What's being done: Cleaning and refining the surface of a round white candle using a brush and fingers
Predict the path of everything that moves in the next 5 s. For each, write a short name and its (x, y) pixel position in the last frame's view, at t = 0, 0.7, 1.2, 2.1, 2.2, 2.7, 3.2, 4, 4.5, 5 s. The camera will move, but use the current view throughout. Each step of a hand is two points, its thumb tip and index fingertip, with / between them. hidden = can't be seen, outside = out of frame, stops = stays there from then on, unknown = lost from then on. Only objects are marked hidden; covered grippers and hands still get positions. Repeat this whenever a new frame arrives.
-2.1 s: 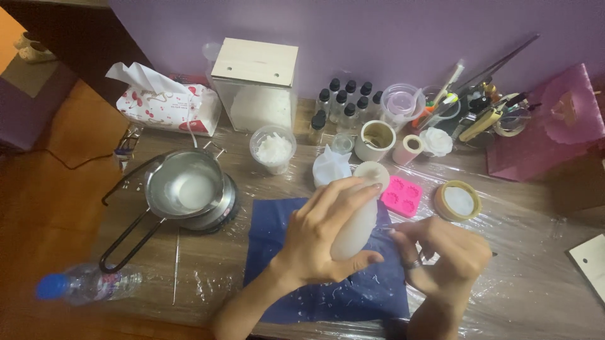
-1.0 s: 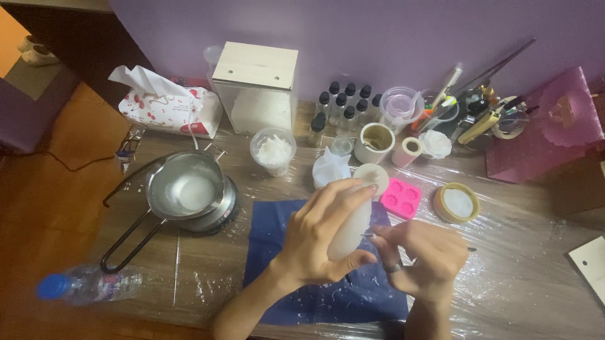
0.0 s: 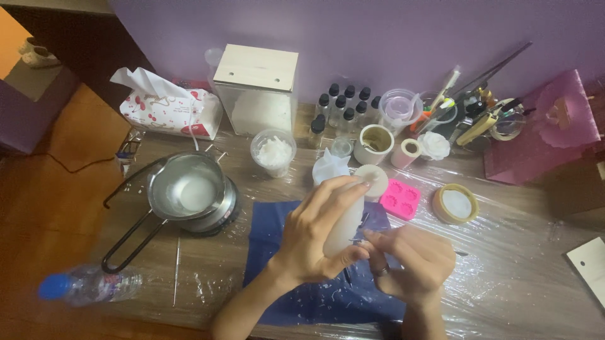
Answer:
round white wax candle disc: (345, 227) (354, 232) (358, 204) (358, 219) (358, 219) (355, 217) (354, 206) (343, 196) (361, 200) (358, 213)
thin metal carving tool: (410, 246) (416, 232) (417, 220) (403, 241) (401, 244) (412, 240) (413, 242) (399, 246) (418, 232) (410, 234)
left hand: (363, 253)/(367, 188) (346, 213)/(385, 184) (334, 199)/(371, 163) (347, 209)/(386, 191) (345, 210)/(385, 194) (342, 210)/(385, 191) (342, 204)/(375, 184) (333, 192)/(365, 173) (344, 202)/(381, 177) (353, 202)/(386, 181)
right hand: (370, 238)/(367, 238) (383, 211)/(381, 213) (390, 200)/(383, 196) (367, 220)/(372, 230) (362, 225)/(366, 234) (374, 216)/(379, 224) (370, 218)/(375, 226) (353, 220)/(358, 233) (377, 208)/(382, 214) (368, 209)/(371, 218)

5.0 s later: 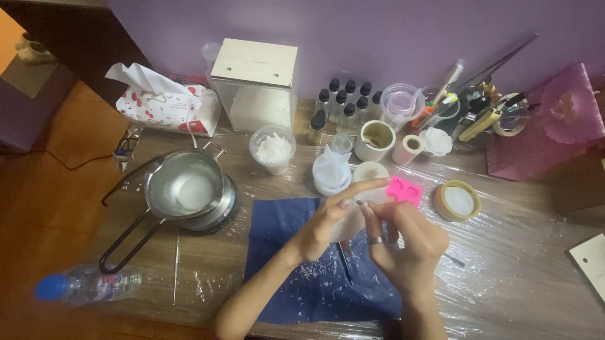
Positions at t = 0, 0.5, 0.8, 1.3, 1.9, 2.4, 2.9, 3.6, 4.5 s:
round white wax candle disc: (357, 212) (354, 204) (353, 203) (352, 209) (352, 209) (356, 205) (359, 203) stops
thin metal carving tool: (410, 233) (405, 235) (402, 236) (415, 228) (412, 230) (398, 238) (420, 234) (409, 242) (421, 233)
left hand: (353, 202)/(386, 179) (348, 201)/(382, 175) (346, 204)/(380, 177) (343, 188)/(382, 177) (345, 202)/(382, 180) (340, 199)/(381, 181) (351, 206)/(385, 182) (344, 200)/(377, 180) (350, 204)/(379, 179)
right hand: (367, 208)/(371, 217) (361, 211)/(366, 219) (358, 212)/(362, 223) (376, 201)/(381, 210) (376, 205)/(379, 214) (359, 220)/(359, 229) (379, 205)/(384, 218) (364, 216)/(370, 228) (377, 209)/(386, 219)

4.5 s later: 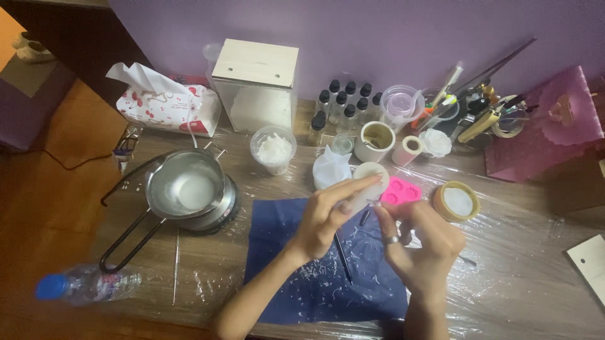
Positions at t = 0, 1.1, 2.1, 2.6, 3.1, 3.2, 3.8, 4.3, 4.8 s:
round white wax candle disc: (359, 199) (350, 198) (358, 202) (356, 201) (358, 196) (357, 196) (354, 195) (351, 194) (348, 194)
thin metal carving tool: (421, 232) (413, 241) (408, 238) (411, 237) (408, 239) (408, 239) (403, 240) (400, 243) (397, 246)
left hand: (351, 203)/(379, 179) (348, 207)/(372, 178) (349, 206)/(383, 185) (335, 203)/(381, 182) (350, 203)/(376, 183) (349, 204)/(375, 182) (350, 202)/(375, 179) (347, 203)/(371, 177) (338, 201)/(369, 175)
right hand: (377, 208)/(386, 219) (367, 222)/(374, 238) (369, 211)/(374, 223) (369, 208)/(376, 220) (365, 213)/(373, 224) (365, 213)/(373, 225) (362, 214)/(370, 228) (359, 214)/(362, 225) (356, 214)/(358, 225)

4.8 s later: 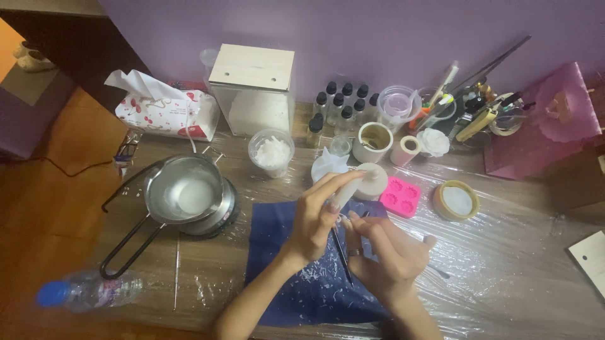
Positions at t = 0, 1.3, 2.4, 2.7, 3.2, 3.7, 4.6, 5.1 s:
round white wax candle disc: (344, 195) (354, 216) (348, 202) (342, 208) (339, 206) (339, 204) (357, 198) (345, 205)
thin metal carving tool: (394, 246) (413, 232) (411, 241) (420, 242) (413, 246) (401, 248) (412, 238) (412, 235)
left hand: (333, 202)/(365, 176) (340, 210)/(377, 193) (345, 212)/(368, 183) (351, 229)/(364, 182) (345, 223)/(356, 179) (343, 221)/(357, 177) (353, 203)/(375, 185) (314, 187)/(354, 183)
right hand: (353, 215)/(355, 226) (373, 204)/(382, 220) (369, 218)/(374, 231) (373, 217)/(379, 230) (364, 220)/(373, 235) (351, 234)/(361, 249) (366, 211)/(372, 221) (373, 217)/(378, 221)

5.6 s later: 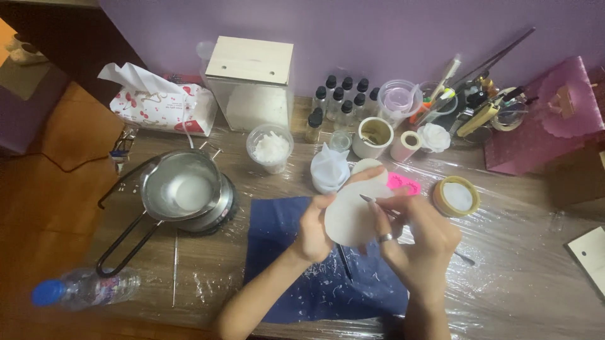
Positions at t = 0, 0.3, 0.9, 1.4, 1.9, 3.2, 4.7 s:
thin metal carving tool: (417, 229) (415, 229) (404, 234) (398, 239) (404, 235) (401, 239) (390, 248)
left hand: (335, 195)/(381, 170) (337, 189)/(385, 194) (346, 204)/(387, 184) (342, 203)/(385, 186) (344, 203)/(388, 188) (338, 201)/(392, 193) (325, 204)/(379, 186)
right hand: (378, 205)/(381, 209) (380, 205)/(384, 209) (365, 209)/(375, 221) (359, 220)/(364, 227) (365, 212)/(373, 223) (367, 219)/(369, 228) (351, 224)/(353, 236)

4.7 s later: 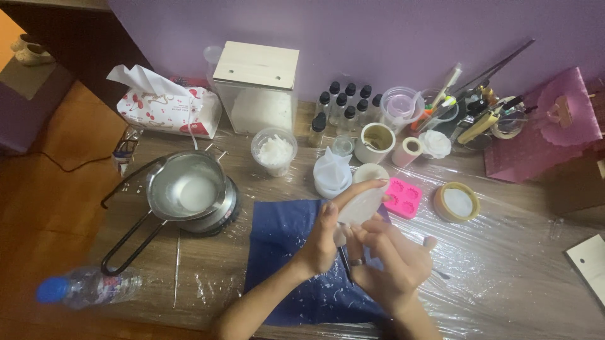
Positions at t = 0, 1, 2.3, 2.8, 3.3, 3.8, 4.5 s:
round white wax candle disc: (359, 210) (360, 217) (358, 222) (358, 221) (357, 220) (363, 222) (362, 224)
thin metal carving tool: (393, 249) (417, 232) (407, 239) (403, 240) (399, 243) (411, 243) (411, 238)
left hand: (331, 205)/(383, 188) (346, 195)/(392, 185) (346, 197)/(397, 194) (346, 199)/(393, 193) (344, 195)/(394, 193) (338, 207)/(371, 208) (346, 197)/(398, 193)
right hand: (355, 226)/(357, 237) (383, 205)/(391, 217) (371, 215)/(374, 226) (367, 217)/(372, 228) (363, 220)/(367, 229) (374, 226)/(382, 238) (383, 225)/(380, 217)

